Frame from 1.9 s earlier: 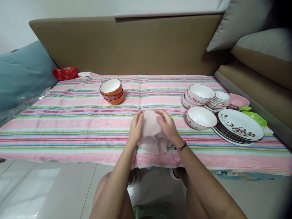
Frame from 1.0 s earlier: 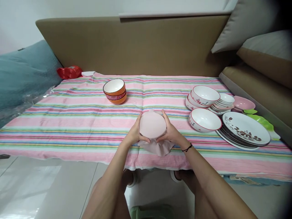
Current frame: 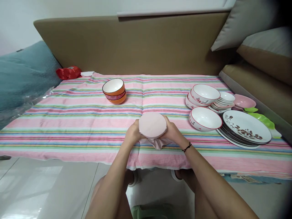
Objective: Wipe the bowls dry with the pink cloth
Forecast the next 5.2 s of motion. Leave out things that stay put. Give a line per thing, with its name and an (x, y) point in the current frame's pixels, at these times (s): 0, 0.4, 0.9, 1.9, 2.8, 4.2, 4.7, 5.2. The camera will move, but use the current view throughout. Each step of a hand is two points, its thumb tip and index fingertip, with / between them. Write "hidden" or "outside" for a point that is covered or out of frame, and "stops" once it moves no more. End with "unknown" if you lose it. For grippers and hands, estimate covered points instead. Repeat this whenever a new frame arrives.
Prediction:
pink cloth: (153, 130) (154, 131) (153, 131) (155, 133) (150, 136) (149, 136) (152, 133) (154, 133)
left hand: (149, 136)/(143, 122) (134, 128)/(135, 121) (144, 121)/(146, 123) (152, 121)/(154, 116) (139, 144)/(138, 140) (129, 117)/(129, 116) (147, 129)/(145, 118) (151, 135)/(140, 114)
right hand: (155, 137)/(158, 116) (165, 119)/(165, 108) (147, 132)/(144, 126) (153, 133)/(150, 129) (156, 127)/(152, 122) (151, 131)/(147, 122) (162, 121)/(164, 112) (166, 123)/(169, 125)

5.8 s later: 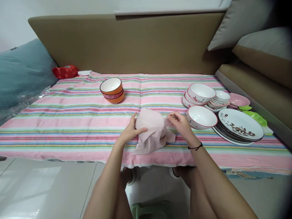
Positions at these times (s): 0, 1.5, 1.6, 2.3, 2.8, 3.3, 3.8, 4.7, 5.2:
pink cloth: (151, 131) (153, 133) (153, 132) (149, 133) (149, 138) (149, 132) (149, 135) (154, 130) (153, 134)
left hand: (147, 128)/(138, 112) (146, 116)/(149, 116) (146, 117)/(150, 115) (141, 114)/(147, 113) (149, 117)/(154, 114) (145, 116)/(150, 115) (147, 118)/(152, 114) (147, 114)/(149, 113) (152, 120)/(152, 117)
right hand: (167, 116)/(167, 118) (163, 116)/(160, 123) (165, 116)/(163, 116) (151, 133)/(150, 130) (152, 129)/(145, 124) (146, 138)/(149, 133) (152, 141)/(153, 131) (157, 131)/(163, 135) (157, 140)/(158, 131)

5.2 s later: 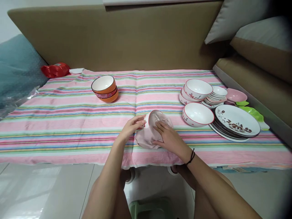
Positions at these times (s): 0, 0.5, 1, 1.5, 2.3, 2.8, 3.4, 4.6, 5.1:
pink cloth: (149, 134) (152, 135) (154, 135) (154, 130) (157, 125) (151, 131) (155, 130) (151, 134) (150, 135)
white bowl with red rim and flowers: (154, 122) (154, 123) (154, 122) (149, 122) (144, 120) (151, 121) (152, 121) (155, 119) (155, 118)
left hand: (146, 121)/(147, 116) (147, 129)/(147, 115) (150, 135)/(148, 113) (146, 131)/(144, 112) (139, 127)/(140, 114) (142, 125)/(146, 113) (147, 124)/(147, 111) (143, 116)/(144, 113) (150, 121)/(148, 114)
right hand: (153, 140)/(153, 131) (156, 141)/(153, 135) (156, 138)/(153, 134) (149, 135)/(147, 132) (173, 115)/(173, 114) (156, 127)/(148, 126) (148, 132)/(145, 126) (153, 136)/(150, 133) (151, 137)/(149, 127)

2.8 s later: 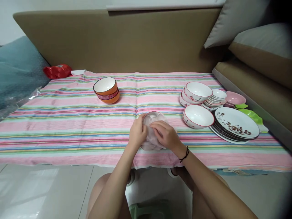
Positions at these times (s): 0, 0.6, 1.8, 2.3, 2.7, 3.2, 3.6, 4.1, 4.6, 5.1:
left hand: (144, 126)/(147, 114) (149, 126)/(149, 113) (145, 117)/(145, 114) (151, 123)/(149, 115) (150, 122)/(144, 115) (148, 120)/(146, 117) (149, 120)/(147, 116) (151, 130)/(148, 116) (152, 130)/(148, 116) (151, 123)/(150, 114)
right hand: (157, 128)/(150, 127) (150, 133)/(146, 127) (154, 138)/(151, 135) (153, 138)/(151, 128) (156, 136)/(154, 133) (153, 142)/(154, 126) (150, 140)/(149, 132) (156, 130)/(156, 128) (163, 123)/(167, 115) (153, 139)/(153, 127)

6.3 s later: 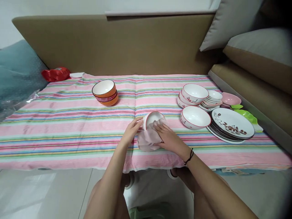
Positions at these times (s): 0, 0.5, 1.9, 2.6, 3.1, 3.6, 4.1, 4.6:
right hand: (153, 143)/(151, 129) (154, 141)/(152, 132) (154, 139)/(153, 140) (156, 137)/(153, 136) (155, 139)/(154, 137) (157, 138)/(155, 134) (154, 140)/(151, 135) (153, 132)/(150, 134)

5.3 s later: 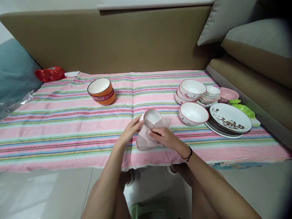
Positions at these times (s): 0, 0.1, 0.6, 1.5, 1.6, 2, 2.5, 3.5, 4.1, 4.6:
left hand: (144, 120)/(146, 116) (145, 121)/(147, 116) (144, 119)/(143, 114) (145, 119)/(146, 119) (144, 119)/(146, 120) (143, 119)/(146, 119) (143, 119)/(146, 120) (143, 119)/(147, 119) (144, 119)/(146, 121) (142, 119)/(143, 125)
right hand: (149, 133)/(148, 137) (147, 140)/(146, 133) (148, 137)/(150, 135) (144, 142)/(144, 121) (143, 141)/(141, 121) (144, 141)/(146, 126) (143, 141)/(145, 128) (142, 146)/(139, 122) (150, 139)/(150, 133) (153, 141)/(146, 132)

